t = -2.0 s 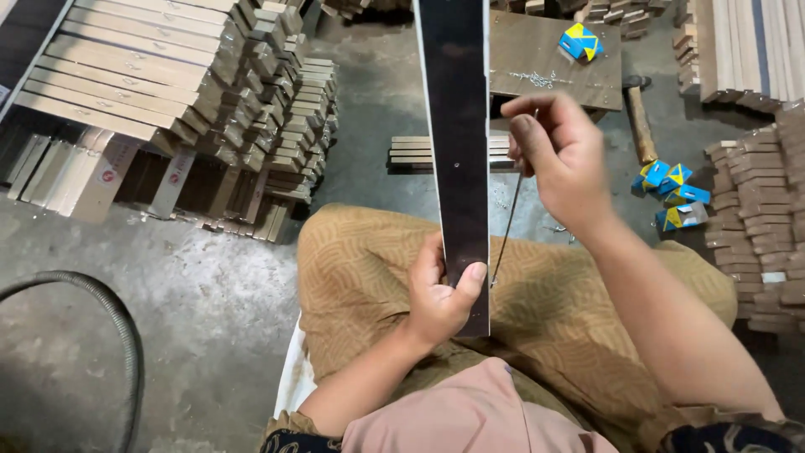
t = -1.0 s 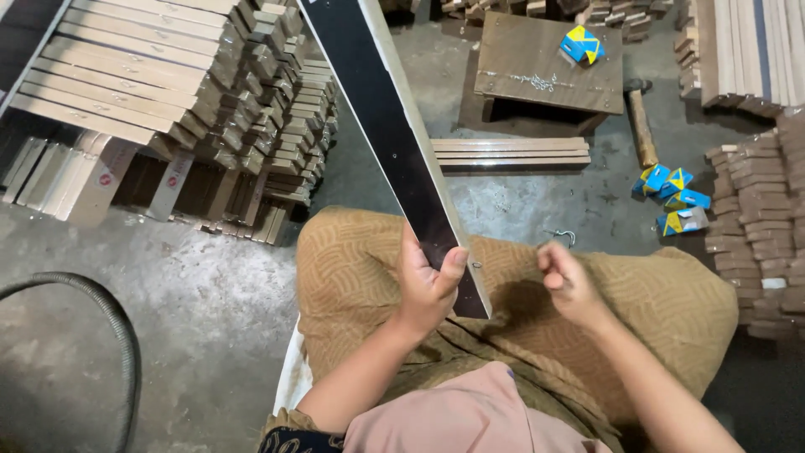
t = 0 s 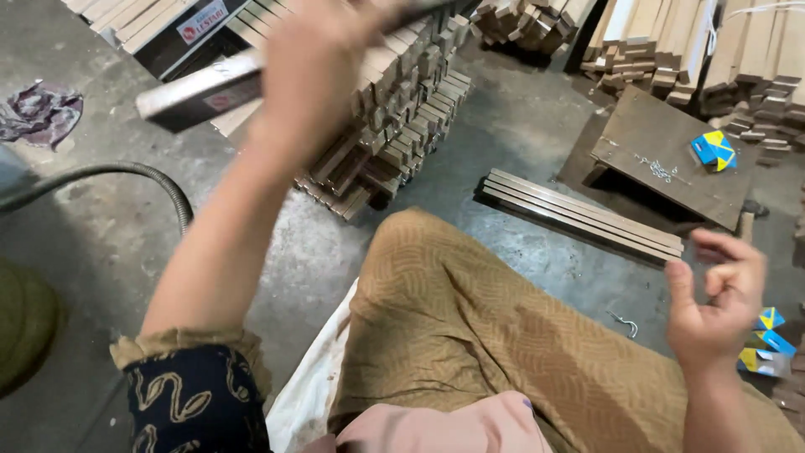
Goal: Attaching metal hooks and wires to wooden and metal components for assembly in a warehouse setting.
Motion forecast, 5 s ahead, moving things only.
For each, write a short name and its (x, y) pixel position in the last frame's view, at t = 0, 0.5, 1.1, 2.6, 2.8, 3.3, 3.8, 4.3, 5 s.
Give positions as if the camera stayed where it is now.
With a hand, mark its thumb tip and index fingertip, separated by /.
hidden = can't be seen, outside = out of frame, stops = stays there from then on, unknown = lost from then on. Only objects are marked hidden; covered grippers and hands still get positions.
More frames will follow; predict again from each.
black-faced wooden strip: (321, 57) (269, 50) (284, 61) stops
black-faced wooden strip: (579, 229) (579, 229) (579, 229) (602, 239) (605, 248) (594, 257) (600, 208) (554, 312) (559, 362)
thin metal rod: (642, 306) (654, 279) hidden hidden (701, 143) hidden hidden hidden (632, 425)
small metal screw eye: hidden hidden hidden hidden hidden (655, 167) (660, 220) (673, 344) (679, 357)
left hand: (405, 42)/(432, 20) (363, 10)/outside (541, 169)/(544, 157) (535, 244)/(553, 240) (528, 252)/(572, 245) (526, 261)/(567, 249) (510, 180)/(559, 169) (639, 254)/(649, 256) (640, 317)/(636, 336)
right hand: (679, 263)/(705, 300) (640, 277)/(657, 308) (696, 240)/(685, 237) (668, 183)/(670, 188) (680, 174)/(684, 167) (661, 174)/(659, 171) (647, 272)/(645, 270) (690, 339)/(705, 339) (693, 375)/(696, 369)

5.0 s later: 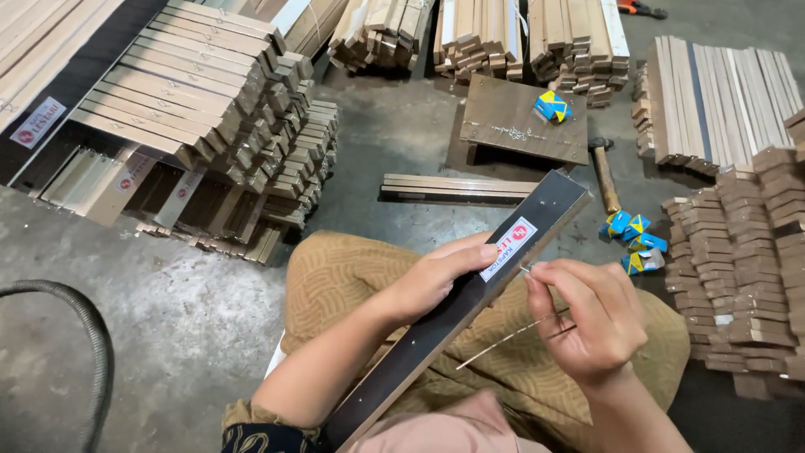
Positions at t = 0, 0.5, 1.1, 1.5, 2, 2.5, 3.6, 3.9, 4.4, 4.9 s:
black-faced wooden strip: (453, 312) (439, 317) (439, 324) (436, 325) (436, 329) (439, 327) (433, 328) (430, 327) stops
thin metal rod: (509, 337) (505, 334) (500, 332) (498, 330) (496, 331) (490, 340) (478, 334) (475, 332) (518, 302) (563, 270)
small metal screw eye: (525, 268) (502, 275) (500, 282) (499, 284) (503, 284) (503, 288) (500, 288) (495, 282) stops
left hand: (495, 250)/(505, 267) (487, 262)/(479, 259) (484, 267)/(480, 269) (480, 266)/(478, 268) (480, 269)/(479, 271) (481, 269)/(481, 272) (480, 267)/(480, 270) (477, 268)/(478, 270) (479, 270)/(480, 270) (470, 272)/(481, 259)
right hand: (535, 278)/(540, 273) (512, 267)/(512, 269) (503, 281)/(503, 286) (501, 284)/(505, 280) (501, 285)/(504, 280) (507, 285)/(510, 286) (506, 278)/(502, 286) (497, 285)/(499, 286) (501, 280)/(500, 285) (629, 254)/(577, 253)

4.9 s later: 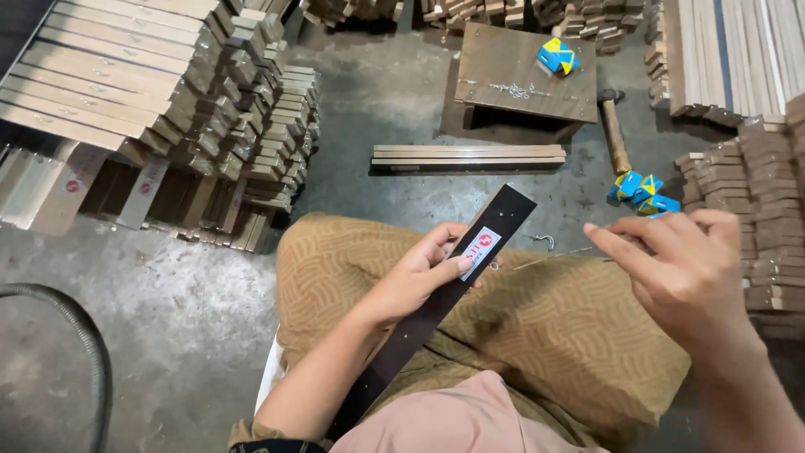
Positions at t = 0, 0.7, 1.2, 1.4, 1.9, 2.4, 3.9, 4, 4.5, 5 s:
black-faced wooden strip: (425, 315) (422, 304) (421, 294) (434, 313) (404, 288) (416, 310) (421, 308) (424, 312) (418, 298) (406, 292)
thin metal rod: (572, 252) (506, 253) (525, 246) (541, 203) (475, 291) hidden (533, 250) (547, 189) (452, 276) (464, 273)
small metal screw eye: (496, 266) (488, 248) (498, 259) (503, 264) hidden hidden hidden (486, 263) hidden hidden
left hand: (469, 262)/(481, 245) (462, 245)/(470, 226) (456, 236)/(456, 210) (466, 263)/(472, 237) (433, 225)/(433, 201) (447, 258)/(454, 229) (452, 252)/(457, 224) (455, 263)/(462, 232) (441, 243)/(448, 210) (432, 227)/(434, 195)
right hand: (648, 232)/(588, 233) (513, 268)/(499, 250) (596, 225)/(594, 246) (554, 127)/(545, 128) (485, 345)/(496, 347) (494, 216)/(499, 196) (627, 178)/(630, 174) (584, 100)/(601, 77) (439, 279)/(424, 300) (455, 297)/(444, 282)

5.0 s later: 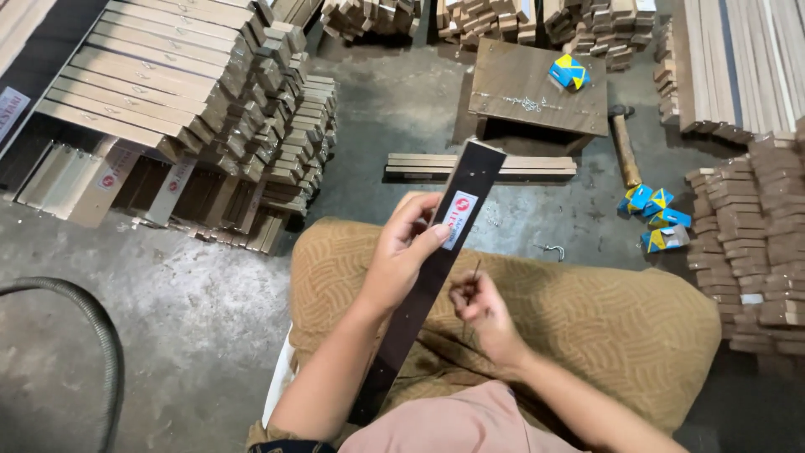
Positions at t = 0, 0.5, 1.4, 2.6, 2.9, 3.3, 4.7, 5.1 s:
black-faced wooden strip: (421, 287) (505, 129) (448, 103) (503, 120) (514, 135) (530, 144) (511, 136) (521, 134)
thin metal rod: (475, 274) (545, 128) hidden hidden (522, 262) (524, 296) (516, 269) hidden
small metal screw eye: hidden hidden (531, 111) (486, 212) (490, 228) (497, 245) (488, 239) (496, 241)
left hand: (449, 224)/(451, 194) (456, 237)/(449, 217) (439, 157)/(448, 155) (474, 189)/(486, 178) (479, 206)/(500, 191) (488, 213)/(516, 201) (497, 218)/(478, 179) (502, 220)/(482, 180)
right hand: (467, 297)/(456, 283) (525, 124)/(523, 137) (547, 112)/(540, 115) (495, 211)/(493, 205) (495, 227)/(494, 227) (505, 247)/(504, 247) (491, 239)/(491, 242) (495, 246)/(501, 240)

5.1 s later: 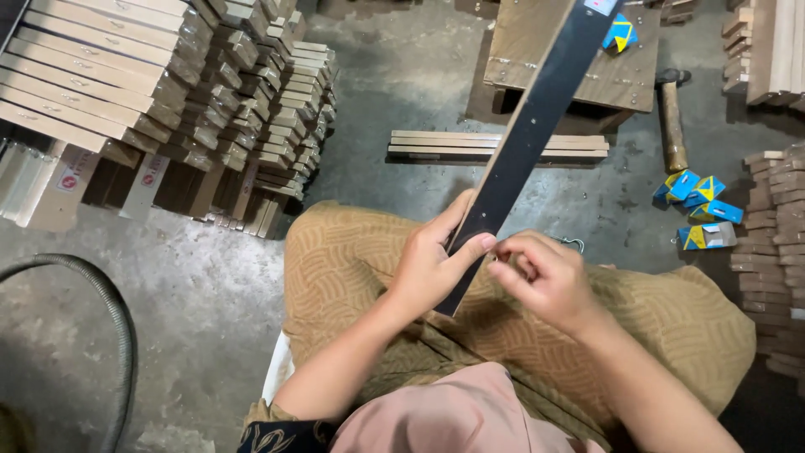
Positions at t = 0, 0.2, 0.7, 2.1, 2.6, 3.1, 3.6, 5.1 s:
black-faced wooden strip: (528, 136) (530, 134) (531, 139) (529, 137) (498, 157) (515, 176) (384, 121) (462, 138)
thin metal rod: hidden hidden hidden hidden (557, 267) (539, 264) (456, 310) (505, 249)
small metal screw eye: (493, 257) (493, 253) (490, 256) (490, 257) (468, 283) (471, 307) (440, 250) (484, 293)
left hand: (498, 239)/(480, 187) (501, 238)/(483, 187) (500, 239)/(481, 189) (495, 240)/(475, 192) (462, 260)/(473, 219) (453, 297)/(455, 233) (401, 262)/(378, 208) (447, 303)/(428, 246)
right hand: (491, 263)/(499, 255) (494, 261)/(496, 263) (496, 260)/(492, 257) (493, 254)/(494, 266) (568, 253)/(532, 230) (515, 269)/(518, 282) (450, 364)/(471, 292) (518, 211)/(513, 199)

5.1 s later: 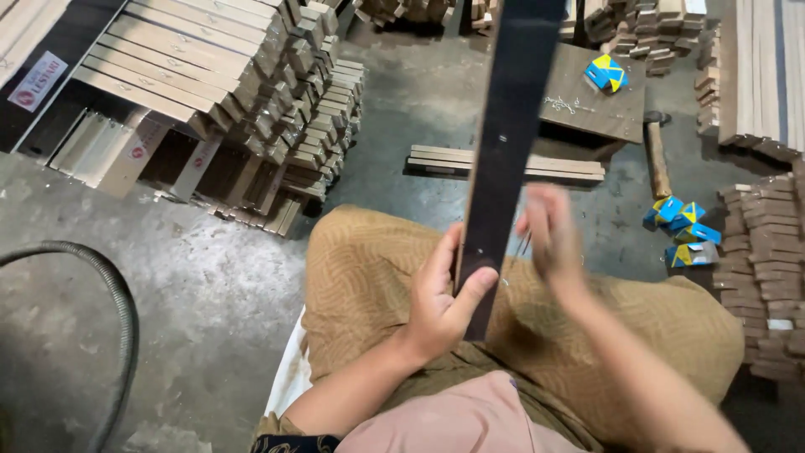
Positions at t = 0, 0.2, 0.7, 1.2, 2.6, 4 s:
black-faced wooden strip: (508, 126) (465, 105) (556, 145) (514, 124) (547, 148) (421, 227)
thin metal rod: (525, 242) (503, 286) (560, 237) (545, 325) (545, 233) hidden
small metal screw eye: (504, 282) (487, 247) (526, 300) (511, 260) (520, 291) hidden
left hand: (487, 270)/(468, 223) (476, 239)/(461, 213) (515, 290)/(502, 244) (501, 254)/(489, 224) (516, 278)/(497, 230) (429, 238)/(454, 215)
right hand: (539, 206)/(533, 197) (515, 338)/(540, 311) (597, 169)/(593, 162) (564, 405)/(583, 393) (555, 166)/(547, 175) (546, 286)/(597, 294)

